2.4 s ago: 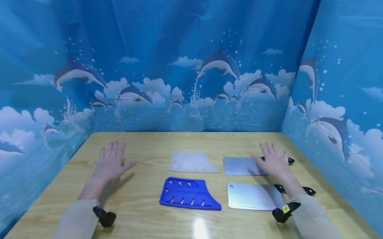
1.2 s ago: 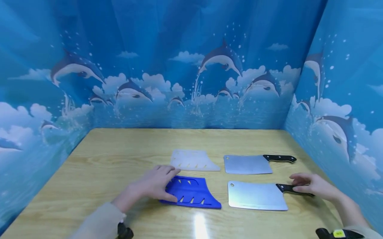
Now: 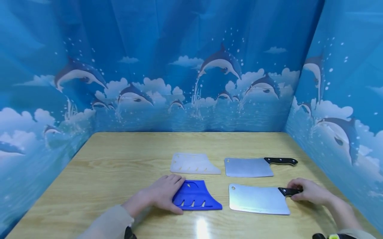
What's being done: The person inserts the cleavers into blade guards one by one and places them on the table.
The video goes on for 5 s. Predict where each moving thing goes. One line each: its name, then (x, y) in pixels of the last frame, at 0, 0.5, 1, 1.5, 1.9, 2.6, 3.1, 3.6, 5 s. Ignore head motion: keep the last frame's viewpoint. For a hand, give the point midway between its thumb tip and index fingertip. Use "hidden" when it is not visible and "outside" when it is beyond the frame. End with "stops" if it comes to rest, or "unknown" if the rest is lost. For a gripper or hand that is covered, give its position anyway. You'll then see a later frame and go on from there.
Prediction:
blue blade guard: (190, 195) (187, 190) (183, 187) (182, 186) (182, 185) (180, 185) (179, 188) (181, 182) (176, 189)
black-handled steel cleaver: (272, 198) (270, 195) (262, 181) (245, 173) (243, 172) (241, 171) (242, 172) (240, 169) (238, 185)
left hand: (183, 195) (178, 190) (173, 186) (172, 186) (172, 185) (169, 184) (169, 186) (170, 181) (165, 187)
right hand: (289, 194) (289, 194) (275, 180) (258, 172) (255, 171) (254, 168) (254, 168) (252, 167) (249, 177)

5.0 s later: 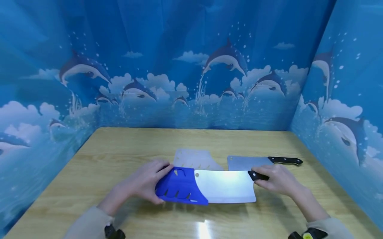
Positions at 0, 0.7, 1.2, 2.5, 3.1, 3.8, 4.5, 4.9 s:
blue blade guard: (179, 186) (181, 190) (180, 195) (180, 188) (179, 188) (182, 188) (198, 192) (201, 195)
black-handled steel cleaver: (241, 183) (241, 188) (240, 192) (232, 187) (231, 187) (232, 188) (219, 187) (222, 189)
left hand: (168, 183) (173, 189) (173, 192) (173, 186) (172, 186) (177, 187) (190, 190) (193, 194)
right hand: (252, 176) (251, 181) (251, 185) (242, 182) (241, 182) (239, 182) (226, 186) (231, 188)

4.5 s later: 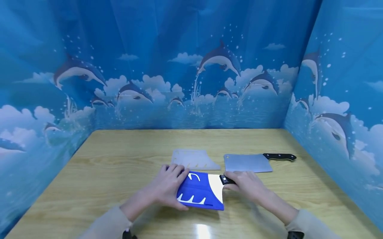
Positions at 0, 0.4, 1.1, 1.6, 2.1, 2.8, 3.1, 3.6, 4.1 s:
blue blade guard: (196, 191) (197, 192) (208, 188) (209, 192) (205, 192) stops
translucent white blade guard: (192, 159) (192, 159) (192, 159) (192, 159) (192, 159) (192, 159) (195, 161) (193, 160) (184, 152)
black-handled steel cleaver: (216, 185) (218, 186) (227, 184) stops
left hand: (188, 189) (191, 192) (200, 189) (200, 192) (189, 168) (188, 161) (191, 161) (184, 160) (174, 155)
right hand: (223, 183) (227, 186) (241, 184) (243, 186) (259, 169) (278, 153) (274, 157) (274, 162) (274, 164)

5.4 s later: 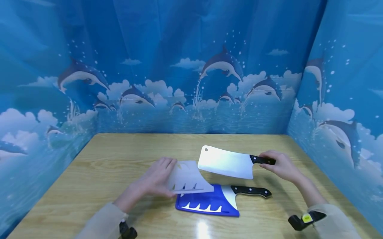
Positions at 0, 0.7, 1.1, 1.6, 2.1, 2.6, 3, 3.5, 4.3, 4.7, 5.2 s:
translucent white blade guard: (186, 178) (183, 174) (179, 174) (175, 183) (177, 187) (179, 186) (179, 192) (178, 196) (185, 199) (191, 198) (196, 198)
black-handled steel cleaver: (242, 163) (239, 164) (235, 169) (233, 181) (234, 184) (236, 183) (234, 190) (239, 195) (227, 194) (215, 191) (213, 191)
left hand: (175, 177) (174, 174) (169, 175) (166, 180) (166, 185) (167, 185) (171, 190) (170, 192) (177, 197) (183, 195) (189, 195)
right hand: (259, 162) (249, 163) (243, 166) (243, 175) (243, 179) (244, 178) (244, 185) (247, 190) (235, 190) (221, 189) (219, 188)

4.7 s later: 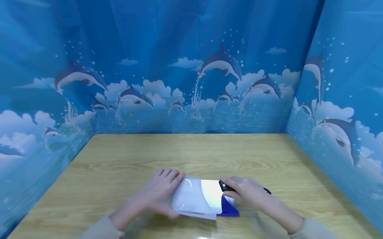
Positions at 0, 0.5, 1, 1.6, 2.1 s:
translucent white blade guard: (190, 198) (195, 198) (198, 194) (203, 184) (204, 168)
black-handled steel cleaver: (214, 191) (212, 190) (219, 186) (224, 180) (225, 164)
left hand: (182, 195) (188, 195) (185, 190) (187, 180) (191, 164)
right hand: (220, 189) (218, 188) (224, 185) (233, 179) (253, 165)

